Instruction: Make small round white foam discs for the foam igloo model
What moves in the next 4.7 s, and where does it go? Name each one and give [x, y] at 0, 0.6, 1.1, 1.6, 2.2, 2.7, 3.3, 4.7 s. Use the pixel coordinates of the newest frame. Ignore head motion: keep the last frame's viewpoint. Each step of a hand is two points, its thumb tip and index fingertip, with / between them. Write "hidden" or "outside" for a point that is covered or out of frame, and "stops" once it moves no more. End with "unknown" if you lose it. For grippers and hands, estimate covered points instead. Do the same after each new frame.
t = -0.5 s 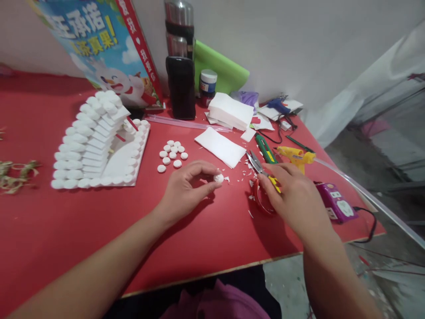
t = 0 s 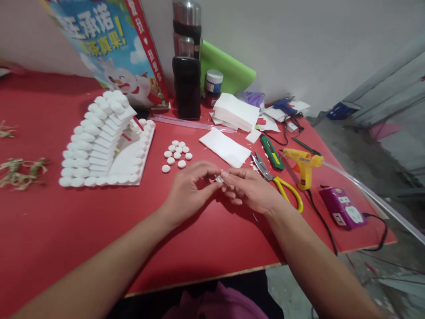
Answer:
small round white disc: [220, 178] [218, 174] [221, 177] [205, 162] [193, 167] hidden hidden hidden
thin white tissue sheet: [225, 148] [225, 148] [225, 148] [225, 148] [225, 148] [226, 148] [226, 149] [175, 210]
left hand: [221, 181]/[222, 179] [223, 178]/[220, 173] [222, 182]/[222, 165] [208, 166]/[210, 161] [193, 166]/[194, 167] [191, 161]/[195, 155] [201, 165]/[208, 161] [182, 175]/[193, 161]
right hand: [220, 174]/[224, 186] [225, 165]/[223, 182] [223, 175]/[226, 180] [222, 165]/[217, 179] [235, 166]/[233, 166] [239, 162]/[236, 169] [245, 158]/[242, 163] [202, 192]/[202, 171]

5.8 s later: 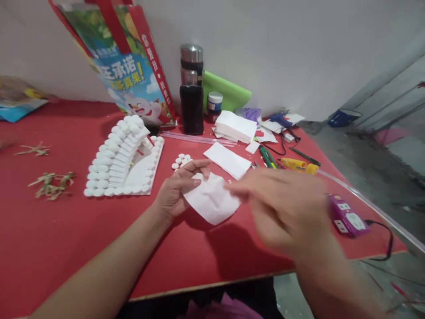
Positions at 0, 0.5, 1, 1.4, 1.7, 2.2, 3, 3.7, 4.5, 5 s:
thin white tissue sheet: [212, 198] [222, 189] [227, 187] [231, 191] [230, 192] [231, 199] [236, 194] [236, 189] [236, 194] [237, 185]
left hand: [205, 183]/[210, 164] [214, 178]/[211, 162] [211, 173]/[212, 173] [209, 175]/[213, 172] [205, 178]/[213, 175] [219, 182]/[215, 192] [216, 182]/[223, 178] [217, 181]/[217, 183] [219, 183]/[217, 183] [213, 182]/[218, 174]
right hand: [233, 181]/[225, 177] [216, 180]/[220, 180] [228, 169]/[222, 166] [233, 173]/[227, 171] [233, 173]/[230, 175] [231, 180]/[224, 179] [231, 180]/[226, 176] [246, 171]/[244, 171] [224, 189]/[229, 183] [240, 177]/[237, 172]

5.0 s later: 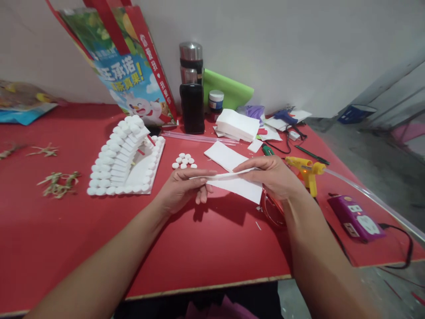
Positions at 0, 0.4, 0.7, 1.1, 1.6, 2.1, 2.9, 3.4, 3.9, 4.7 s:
thin white tissue sheet: [236, 184] [235, 180] [240, 204] [244, 206] [249, 203] [244, 206] [241, 207] [245, 205] [233, 192] [231, 214]
left hand: [210, 181]/[216, 173] [209, 180]/[213, 178] [215, 193]/[218, 192] [219, 189]/[215, 186] [213, 183]/[216, 187] [211, 182]/[214, 186] [215, 181]/[213, 184] [215, 186]/[217, 191] [213, 178]/[211, 186] [211, 181]/[210, 186]
right hand: [239, 176]/[236, 171] [266, 168]/[262, 168] [224, 169]/[217, 184] [208, 188]/[219, 197] [215, 183]/[223, 191] [215, 182]/[222, 185] [220, 183]/[225, 188] [219, 186]/[226, 188] [217, 184]/[218, 192] [213, 183]/[218, 189]

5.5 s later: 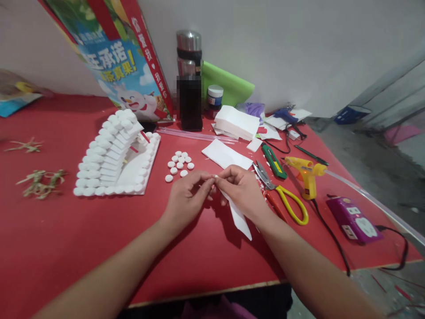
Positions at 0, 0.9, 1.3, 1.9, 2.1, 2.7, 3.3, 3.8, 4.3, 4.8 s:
thin white tissue sheet: [236, 214] [230, 214] [232, 215] [227, 213] [229, 207] [233, 206] [230, 210] [233, 212] [234, 210] [244, 218]
right hand: [211, 180]/[219, 184] [208, 179]/[212, 186] [211, 178]/[213, 184] [209, 176]/[211, 181] [215, 167]/[212, 181] [208, 178]/[217, 183] [210, 177]/[215, 183] [210, 181]/[213, 185] [215, 177]/[218, 182] [216, 182]/[214, 185]

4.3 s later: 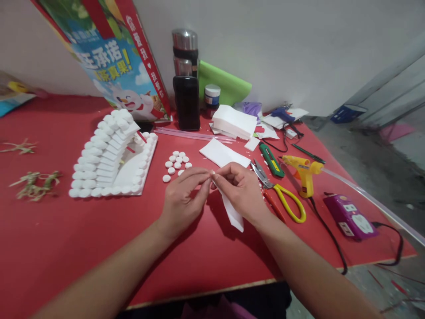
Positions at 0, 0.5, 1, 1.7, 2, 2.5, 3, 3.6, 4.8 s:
thin white tissue sheet: [231, 209] [241, 217] [235, 202] [236, 205] [230, 201] [235, 204] [229, 211] [234, 211] [229, 199]
left hand: [208, 180]/[215, 181] [212, 180]/[214, 183] [213, 178]/[211, 179] [212, 178]/[211, 181] [209, 176]/[207, 176] [210, 178]/[208, 179] [208, 177]/[209, 179] [211, 181]/[212, 183] [208, 179]/[209, 179]
right hand: [212, 176]/[215, 181] [213, 181]/[211, 184] [219, 165]/[218, 177] [212, 180]/[207, 180] [207, 179]/[210, 179] [208, 178]/[210, 186] [209, 178]/[211, 186] [213, 180]/[210, 186] [214, 174]/[203, 180]

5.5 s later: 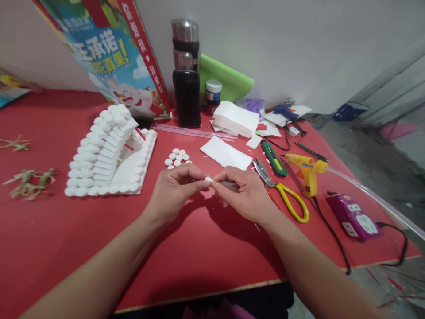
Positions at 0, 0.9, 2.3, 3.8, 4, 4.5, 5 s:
thin white tissue sheet: [222, 183] [223, 203] [225, 192] [227, 196] [227, 197] [226, 193] [228, 196]
left hand: [214, 183]/[205, 183] [207, 179]/[209, 181] [207, 175]/[211, 177] [214, 184]/[213, 188] [215, 186]/[212, 189] [214, 184]/[207, 183] [217, 189]/[207, 188]
right hand: [213, 185]/[214, 193] [211, 180]/[211, 187] [221, 165]/[217, 172] [214, 183]/[213, 189] [212, 184]/[211, 190] [212, 180]/[216, 187] [214, 184]/[215, 191]

